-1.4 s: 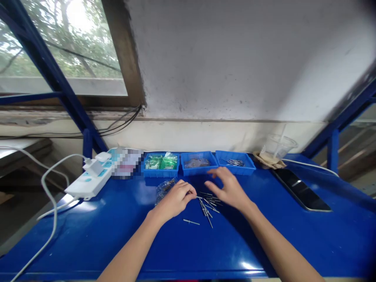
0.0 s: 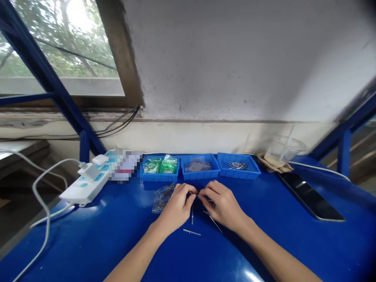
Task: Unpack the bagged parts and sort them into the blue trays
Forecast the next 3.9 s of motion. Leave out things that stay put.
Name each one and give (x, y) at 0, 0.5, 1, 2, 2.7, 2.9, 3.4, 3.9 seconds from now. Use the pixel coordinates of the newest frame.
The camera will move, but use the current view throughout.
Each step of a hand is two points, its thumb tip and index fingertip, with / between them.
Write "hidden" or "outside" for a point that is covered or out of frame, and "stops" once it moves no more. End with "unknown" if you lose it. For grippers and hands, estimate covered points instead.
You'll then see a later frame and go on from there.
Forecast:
thin metal pin: (196, 195) (196, 197) (233, 168) hidden hidden hidden hidden hidden
thin metal pins: hidden hidden hidden (199, 188) (196, 196) (203, 187) (200, 197) (233, 164)
left hand: (194, 195)/(197, 197) (191, 193)/(195, 200) (200, 206)/(199, 203) (193, 196)/(190, 199) (191, 193)/(191, 200) (194, 192)/(197, 196) (195, 194)/(197, 199) (205, 206)/(208, 201)
right hand: (202, 196)/(200, 198) (202, 197)/(199, 199) (230, 175)/(229, 175) (211, 187)/(209, 188) (201, 200)/(198, 199) (215, 186)/(212, 187) (206, 193)/(204, 187) (237, 166)/(239, 166)

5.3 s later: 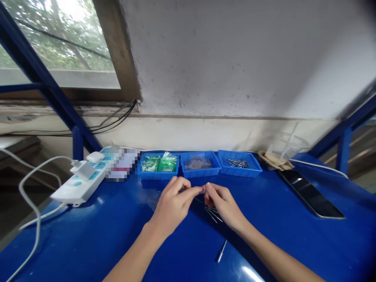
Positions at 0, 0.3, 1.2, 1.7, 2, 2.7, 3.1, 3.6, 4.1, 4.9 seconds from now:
small clear parts bag: hidden (158, 201) (185, 190) (204, 187) (200, 185) hidden hidden hidden hidden hidden
small clear parts bag: hidden hidden hidden (158, 201) (158, 201) (186, 191) (199, 194) hidden hidden hidden
small clear parts bag: hidden hidden hidden hidden hidden (157, 199) (157, 199) (165, 198) (198, 188) hidden
left hand: (193, 192)/(201, 189) (203, 196)/(205, 198) (184, 189)/(185, 189) (203, 195)/(205, 195) (195, 180)/(197, 182) (184, 191)/(187, 182) (196, 195)/(203, 197) (163, 201)/(160, 196) (192, 190)/(192, 193) (200, 205)/(203, 190)
right hand: (204, 185)/(203, 199) (208, 189)/(204, 189) (206, 192)/(203, 193) (208, 187)/(204, 189) (209, 199)/(197, 194) (207, 196)/(202, 192) (205, 188)/(206, 198) (207, 177)/(205, 172) (202, 181)/(197, 198) (212, 219)/(212, 183)

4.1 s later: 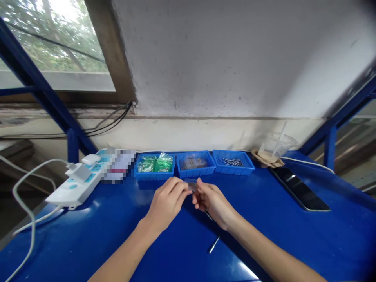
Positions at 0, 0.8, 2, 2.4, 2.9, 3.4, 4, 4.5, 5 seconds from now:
metal pin with thick tip: (214, 244) hidden (227, 159) hidden hidden hidden hidden hidden hidden
thin metal pin: hidden hidden (190, 196) (192, 193) (224, 161) hidden hidden hidden hidden
thin metal pin: hidden hidden (202, 197) (202, 197) (202, 197) (194, 190) hidden hidden hidden
thin metal pin: hidden hidden (202, 188) (202, 188) (202, 188) (200, 191) (198, 195) (196, 191) hidden
left hand: (187, 189)/(187, 191) (195, 203)/(199, 189) (185, 195)/(187, 193) (188, 189)/(189, 195) (195, 188)/(198, 186) (190, 187)/(191, 193) (191, 193)/(193, 196) (191, 187)/(193, 190) (200, 197)/(200, 202)
right hand: (197, 180)/(192, 196) (206, 216)/(207, 181) (231, 165)/(229, 164) (199, 194)/(195, 190) (228, 165)/(228, 168) (199, 191)/(197, 191) (216, 175)/(217, 171) (203, 191)/(202, 192) (221, 173)/(222, 167)

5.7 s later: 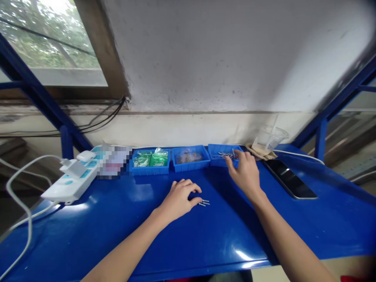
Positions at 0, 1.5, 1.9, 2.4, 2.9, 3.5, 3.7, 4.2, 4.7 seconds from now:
blue plastic tray: (190, 158) (190, 158) (190, 158) (190, 158) (190, 158) (195, 169) (190, 161) (196, 159) (194, 163)
blue plastic tray: (226, 155) (226, 155) (226, 155) (226, 155) (226, 155) (235, 162) (224, 158) (222, 161) (230, 167)
thin metal pin: hidden (179, 199) (180, 200) (188, 186) hidden hidden hidden hidden hidden
left hand: (200, 197)/(200, 194) (186, 181)/(187, 189) (182, 206)/(178, 201) (186, 185)/(188, 181) (197, 173)/(196, 161) (191, 188)/(191, 183) (182, 171)/(186, 170) (202, 179)/(205, 166) (195, 186)/(181, 162)
right hand: (226, 156)/(232, 150) (192, 190)/(190, 187) (229, 154)/(234, 149) (190, 190)/(189, 190) (222, 158)/(222, 158) (247, 163)/(245, 158) (238, 156)/(237, 152) (225, 166)/(223, 158) (229, 180)/(247, 169)

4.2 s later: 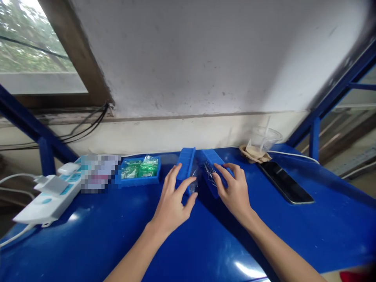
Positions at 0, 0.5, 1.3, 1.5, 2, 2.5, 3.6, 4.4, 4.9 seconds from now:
blue plastic tray: (139, 172) (139, 172) (139, 172) (139, 172) (139, 172) (139, 172) (139, 172) (125, 193) (129, 201)
blue plastic tray: (186, 168) (184, 173) (182, 189) (179, 163) (184, 144) (184, 147) (185, 151) stops
blue plastic tray: (214, 169) (222, 174) (219, 169) (221, 159) (222, 152) stops
green parts bag: hidden hidden hidden hidden hidden hidden hidden (136, 177) (137, 188)
left hand: (192, 191)/(195, 177) (185, 198)/(169, 172) (170, 217)/(165, 194) (171, 186)/(159, 167) (176, 149)/(169, 142) (175, 148)/(169, 145) (151, 161)/(149, 150) unknown
right hand: (217, 175)/(215, 165) (222, 189)/(241, 176) (225, 183)/(234, 168) (231, 162)/(240, 155) (242, 157)/(247, 155) (190, 177)/(193, 167) (192, 160)/(194, 149) (142, 196)/(139, 164) (143, 194)/(136, 185)

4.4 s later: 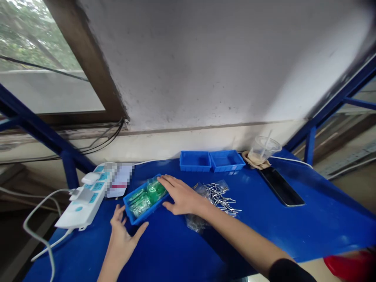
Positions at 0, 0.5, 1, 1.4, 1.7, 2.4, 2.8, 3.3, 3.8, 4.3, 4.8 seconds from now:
blue plastic tray: (147, 201) (147, 205) (154, 202) (162, 208) (172, 198) (176, 192) (171, 188) (156, 181) (159, 169) (161, 164) (159, 170)
bunch of green parts bags: (146, 198) (146, 198) (146, 198) (146, 198) (175, 214) (175, 228) (172, 227) (169, 237) (175, 222) stops
green parts bag: (157, 188) (157, 196) (177, 180) (202, 189) (204, 186) stops
right hand: (164, 204)/(159, 177) (163, 202)/(156, 193) (184, 180)/(184, 178) (208, 197)/(203, 189) (181, 219)/(177, 192) (191, 219)/(176, 195) (185, 216)/(171, 191) (182, 221)/(170, 205) (199, 166)/(209, 155) (208, 160)/(206, 151) (209, 167)/(207, 157)

